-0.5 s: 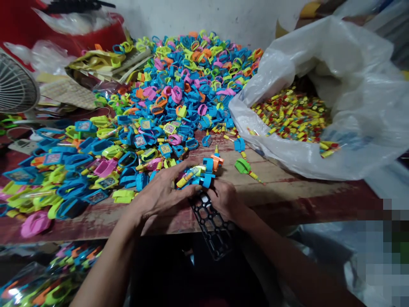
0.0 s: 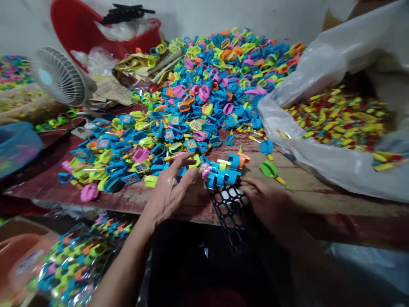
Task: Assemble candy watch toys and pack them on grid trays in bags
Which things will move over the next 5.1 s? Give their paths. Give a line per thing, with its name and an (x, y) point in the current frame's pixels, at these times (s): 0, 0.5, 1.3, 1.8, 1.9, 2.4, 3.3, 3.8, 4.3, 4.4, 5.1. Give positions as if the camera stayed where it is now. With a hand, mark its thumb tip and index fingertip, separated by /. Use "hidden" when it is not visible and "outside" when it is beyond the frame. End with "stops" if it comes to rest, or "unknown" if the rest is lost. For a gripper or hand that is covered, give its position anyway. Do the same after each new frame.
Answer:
black grid tray: (230, 209) (233, 219) (248, 208) (238, 213) (236, 213) (236, 213) (234, 212) (243, 211) (248, 206) (248, 206) (237, 205)
blue candy watch: (191, 186) (200, 208) (257, 177) (243, 179) (242, 177) (241, 172) stops
green candy watch: (269, 170) (269, 170) (269, 170) (269, 170) (269, 170) (269, 170) (269, 170) (269, 170) (272, 175) (266, 174) (257, 174)
left hand: (198, 167)/(197, 154) (187, 172)/(186, 149) (240, 181)/(241, 151) (239, 179)/(240, 154) (239, 178)/(241, 153) (252, 182)/(245, 143) (253, 171)/(248, 151) (247, 170)/(245, 152) (251, 164)/(249, 150) (251, 165)/(249, 149) (248, 167)/(249, 153)
right hand: (245, 186)/(239, 182) (233, 212)/(217, 205) (247, 182)/(247, 189) (243, 185)/(238, 185) (242, 185)/(238, 185) (242, 189)/(231, 181) (240, 184)/(230, 177) (275, 178)/(270, 173) (257, 176)/(253, 183) (250, 177)/(246, 182) (247, 180)/(245, 182)

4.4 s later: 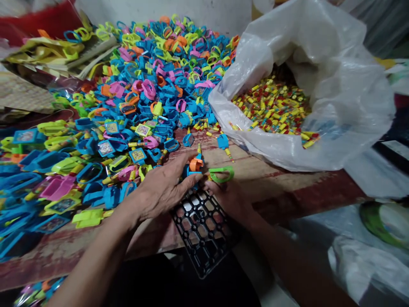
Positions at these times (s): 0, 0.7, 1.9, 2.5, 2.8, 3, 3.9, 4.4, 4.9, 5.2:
black grid tray: (201, 225) (191, 226) (198, 231) (180, 227) (180, 227) (178, 221) (179, 221) (175, 232) (175, 238) (175, 238)
green candy watch: (221, 175) (212, 179) (201, 176) stops
blue candy watch: (223, 142) (223, 142) (223, 142) (207, 225) (184, 222) (183, 219) (169, 218) stops
lime yellow candy watch: (145, 172) (145, 172) (145, 172) (145, 172) (145, 172) (145, 172) (145, 172) (70, 241) outside (215, 206)
left hand: (199, 174)/(199, 153) (197, 176)/(198, 157) (202, 182)/(201, 163) (142, 222)/(144, 212) (164, 234)/(158, 202) (167, 231)/(159, 202) (144, 210)/(140, 203) (75, 234)/(73, 251) outside (159, 235)/(152, 217)
right hand: (207, 182)/(204, 187) (205, 185)/(204, 187) (228, 154)/(228, 157) (193, 226)/(189, 225) (175, 224)/(172, 225) (177, 222)/(172, 221) (181, 222)/(175, 218) (192, 219)/(184, 219) outside (194, 228)/(198, 233)

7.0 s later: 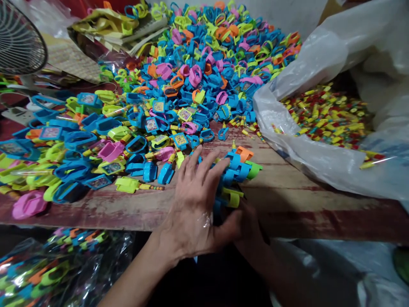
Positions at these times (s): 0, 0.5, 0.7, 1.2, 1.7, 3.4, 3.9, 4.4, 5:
black grid tray: (224, 217) (226, 218) (225, 222) (230, 230) (229, 229) (225, 203) (227, 206) (227, 206) (230, 227)
lime yellow candy watch: (127, 185) (127, 185) (127, 185) (127, 185) (127, 185) (127, 185) (132, 207) (196, 274) (255, 192)
left hand: (238, 209)/(234, 163) (240, 199)/(234, 162) (234, 199)/(231, 161) (234, 199)/(233, 164) (235, 197)/(235, 164) (211, 206)/(204, 165) (142, 210)/(144, 201) (200, 297)/(220, 252) (242, 201)/(241, 163)

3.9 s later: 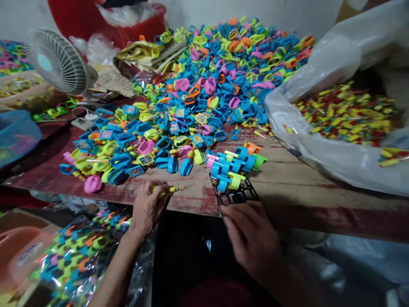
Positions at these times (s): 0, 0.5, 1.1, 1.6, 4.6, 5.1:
black grid tray: (235, 192) (235, 192) (239, 210) (238, 211) (234, 194) (234, 194)
lime yellow candy watch: (160, 190) (211, 230) (263, 181) (259, 192) (244, 178) (244, 178)
blue candy watch: hidden hidden hidden hidden (117, 152) (97, 141)
blue candy watch: (135, 171) (135, 171) (135, 171) (135, 171) (135, 171) (120, 169)
left hand: (168, 192)/(168, 186) (214, 239)/(228, 210) (248, 182)/(248, 153) (247, 182)/(246, 153) (127, 166)/(135, 157) (118, 151)/(107, 156)
right hand: (228, 214)/(220, 208) (227, 231)/(221, 239) (249, 190)/(249, 196) (244, 190)/(239, 190) unknown

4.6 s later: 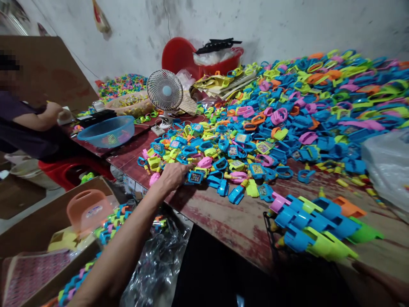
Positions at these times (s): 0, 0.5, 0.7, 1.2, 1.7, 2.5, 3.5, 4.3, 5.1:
black grid tray: (300, 256) (300, 256) (300, 256) (300, 256) (300, 256) (319, 271) (310, 262) stops
blue candy watch: (181, 160) (175, 149) (183, 156) (216, 170) (236, 227) outside (363, 258) (376, 262) (376, 262)
blue candy watch: (195, 177) (185, 177) (186, 175) (222, 187) (231, 280) outside outside outside hidden
left hand: (185, 174)/(192, 168) (188, 162)/(178, 163) (193, 162)/(182, 166) (229, 160)/(221, 166) (258, 257)/(245, 261) outside (342, 299)/(385, 285) outside outside

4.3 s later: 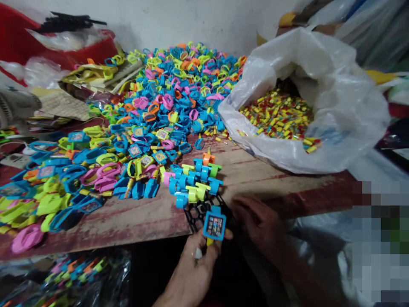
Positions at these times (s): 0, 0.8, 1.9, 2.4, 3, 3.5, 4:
black grid tray: (201, 211) (201, 211) (207, 223) (208, 227) (199, 209) hidden hidden
blue candy watch: (215, 224) (290, 200) (219, 183) (218, 185) (208, 179) stops
pink candy watch: hidden hidden hidden hidden hidden (189, 113) (192, 124)
left hand: (219, 241)/(227, 239) (239, 238)/(235, 222) (218, 193)/(221, 173) (214, 195)/(221, 172) (204, 188)/(212, 165) (204, 183)/(207, 161) (150, 126)/(153, 124)
right hand: (237, 209)/(230, 204) (252, 208)/(249, 208) (224, 198)/(219, 197) (223, 197)/(213, 192) (223, 171)/(216, 173) (188, 115)/(185, 117) (194, 115)/(192, 114)

